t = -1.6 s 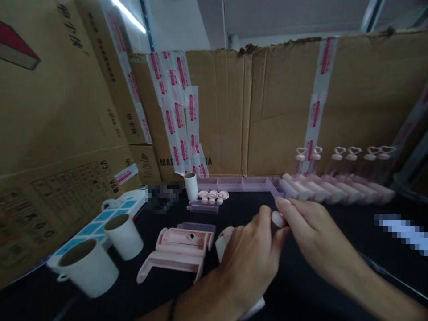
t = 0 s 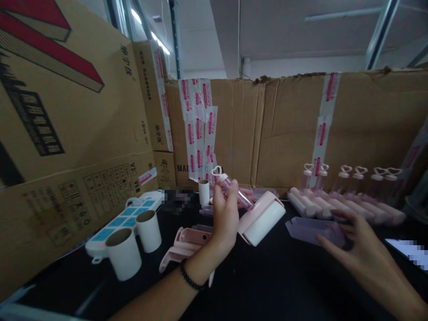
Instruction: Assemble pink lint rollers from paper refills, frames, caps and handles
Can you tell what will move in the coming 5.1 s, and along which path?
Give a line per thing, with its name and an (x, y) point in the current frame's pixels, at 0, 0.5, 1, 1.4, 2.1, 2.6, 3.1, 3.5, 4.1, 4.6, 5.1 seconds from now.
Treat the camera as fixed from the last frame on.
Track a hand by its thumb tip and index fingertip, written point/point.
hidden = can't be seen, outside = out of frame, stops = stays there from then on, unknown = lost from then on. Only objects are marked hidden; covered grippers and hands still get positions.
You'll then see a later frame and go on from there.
pink lint roller with purple handle: (258, 216) (268, 217) (271, 220) (278, 233) (282, 240) (295, 206) (291, 196) stops
pink heart-shaped handle cap: (219, 175) (221, 180) (218, 180) (230, 190) (274, 186) (306, 175) (300, 169) (301, 169) (297, 168) stops
translucent purple roller cover: (314, 232) (308, 238) (304, 241) (296, 246) (284, 253) (291, 211) (287, 201) stops
left hand: (238, 181)/(234, 183) (241, 184)/(236, 188) (237, 186)/(237, 192) (250, 196)/(248, 201) (263, 193)/(262, 194) (254, 190)/(253, 193) (257, 193)/(256, 195) (258, 193)/(257, 196) (258, 190)/(255, 192) (208, 178)/(208, 179) (209, 183)/(202, 182)
right hand: (319, 235)/(332, 214) (309, 211)/(297, 208) (309, 216)/(298, 212) (300, 222)/(291, 218) (308, 270)/(299, 244) (299, 220)/(300, 213) (295, 206)/(298, 201) (293, 201)/(294, 193) (288, 205)/(291, 210) (282, 212)/(284, 216) (276, 220)/(274, 222)

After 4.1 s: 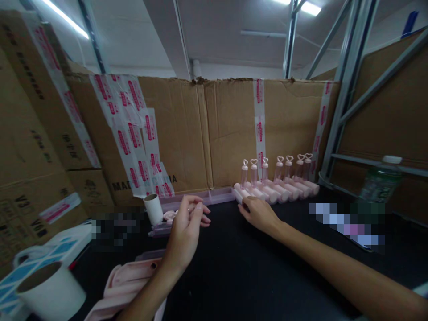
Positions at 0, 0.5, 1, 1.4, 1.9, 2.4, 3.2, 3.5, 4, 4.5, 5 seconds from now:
white paper refill roll: (154, 210) (156, 215) (156, 216) (159, 183) (207, 211) (208, 221) (202, 217) (202, 217) (197, 214) (172, 220) (187, 220)
round pink end cap: hidden (190, 216) (190, 216) (190, 216) hidden hidden (204, 208) (203, 208) (199, 203) hidden hidden
round pink end cap: hidden (180, 217) (180, 217) (180, 217) hidden hidden hidden hidden hidden (196, 221) (218, 233)
left hand: (204, 202)/(203, 203) (152, 197)/(154, 198) (160, 201)/(151, 202) (155, 168)/(152, 177) (223, 214)/(209, 203) (219, 225)/(207, 214) (213, 218)/(201, 201) (213, 219)/(199, 202) (205, 211)/(202, 194) (165, 196)/(165, 201) (179, 203)/(176, 204)
right hand: (243, 205)/(246, 209) (238, 213)/(241, 217) (232, 224)/(232, 225) (210, 224)/(199, 216) unknown

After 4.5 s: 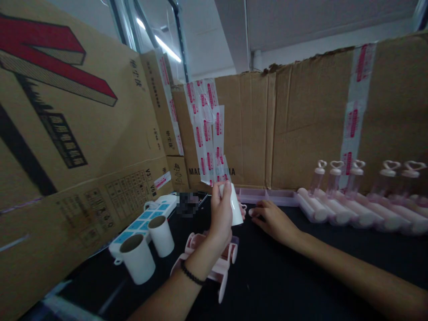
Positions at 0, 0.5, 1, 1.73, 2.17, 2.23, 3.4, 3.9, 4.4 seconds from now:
white paper refill roll: (233, 205) (246, 208) (264, 206) (277, 208) (285, 236) (285, 239) (222, 197) (217, 199) (270, 221)
round pink end cap: (252, 212) (278, 232) (287, 215) (295, 215) (289, 268) (290, 271) hidden hidden hidden
pink roller frame: (201, 242) (201, 242) (201, 242) (201, 242) (201, 242) (201, 242) hidden (252, 226) (301, 222)
left hand: (231, 182)/(229, 187) (241, 191)/(237, 192) (260, 195)/(249, 193) (268, 199)/(262, 201) (284, 215)/(279, 206) (284, 217)/(278, 207) (219, 183)/(212, 172) (209, 184)/(207, 178) (271, 205)/(260, 201)
right hand: (255, 219)/(254, 221) (284, 239)/(282, 235) (286, 222)/(295, 213) (297, 229)/(294, 210) (276, 267)/(293, 201) (275, 267)/(290, 201) unknown

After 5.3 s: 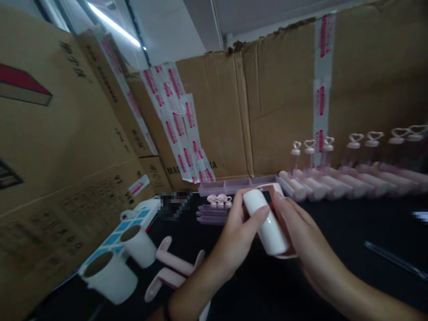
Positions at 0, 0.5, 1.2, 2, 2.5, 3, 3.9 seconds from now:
white paper refill roll: (266, 222) (252, 236) (260, 238) (266, 253) (222, 223) (192, 202) (229, 215)
pink roller frame: (284, 219) (270, 247) (277, 247) (278, 259) (229, 220) (199, 195) (244, 213)
left hand: (268, 207)/(259, 197) (258, 203)/(254, 202) (269, 206)/(267, 208) (274, 222)/(275, 211) unknown
right hand: (271, 194)/(262, 204) (264, 205)/(260, 214) (270, 198)/(264, 207) (277, 205)/(265, 204) (258, 200)/(254, 200) (217, 230)/(214, 219) (288, 217)/(278, 204)

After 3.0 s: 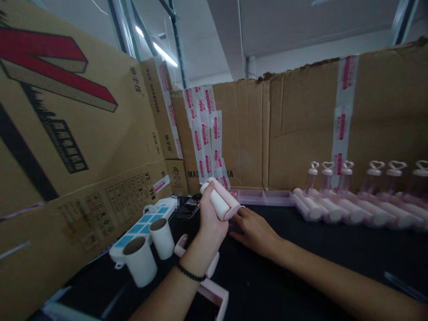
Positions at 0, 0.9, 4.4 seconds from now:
white paper refill roll: (218, 202) (252, 218) hidden
pink roller frame: (227, 196) (266, 220) (284, 253)
translucent purple handle: hidden (298, 222) (301, 214)
left hand: (216, 183)/(217, 185) (267, 199)/(257, 198) (305, 242)/(296, 224)
right hand: (235, 234)/(232, 223) (309, 228)/(299, 215) (302, 212)/(302, 196)

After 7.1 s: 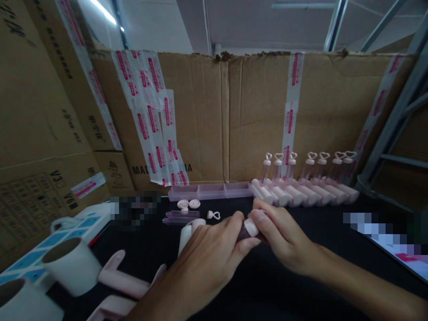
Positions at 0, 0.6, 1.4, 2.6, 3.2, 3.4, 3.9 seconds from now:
white paper refill roll: (185, 237) (192, 245) hidden hidden (185, 251) (184, 251) (181, 253)
pink roller frame: (198, 226) outside outside outside outside outside (194, 238)
translucent purple handle: (243, 232) (245, 238) (245, 247) (236, 245) (240, 235) (242, 235) (246, 241)
pink heart-shaped handle cap: (251, 226) (255, 233) (256, 242) (248, 238) (245, 229) (249, 230) (250, 236)
left hand: (255, 238)/(244, 238) (260, 245)/(254, 246) (265, 258)/(268, 256) (257, 248)/(248, 267) (259, 248)/(255, 243) (258, 242)/(251, 245) (262, 246)/(251, 243)
right hand: (250, 215)/(260, 234) (253, 224)/(263, 240) (257, 233)/(265, 248) (256, 245)/(265, 252) (243, 223)/(258, 242) (251, 220)/(263, 242) (247, 225)/(263, 245)

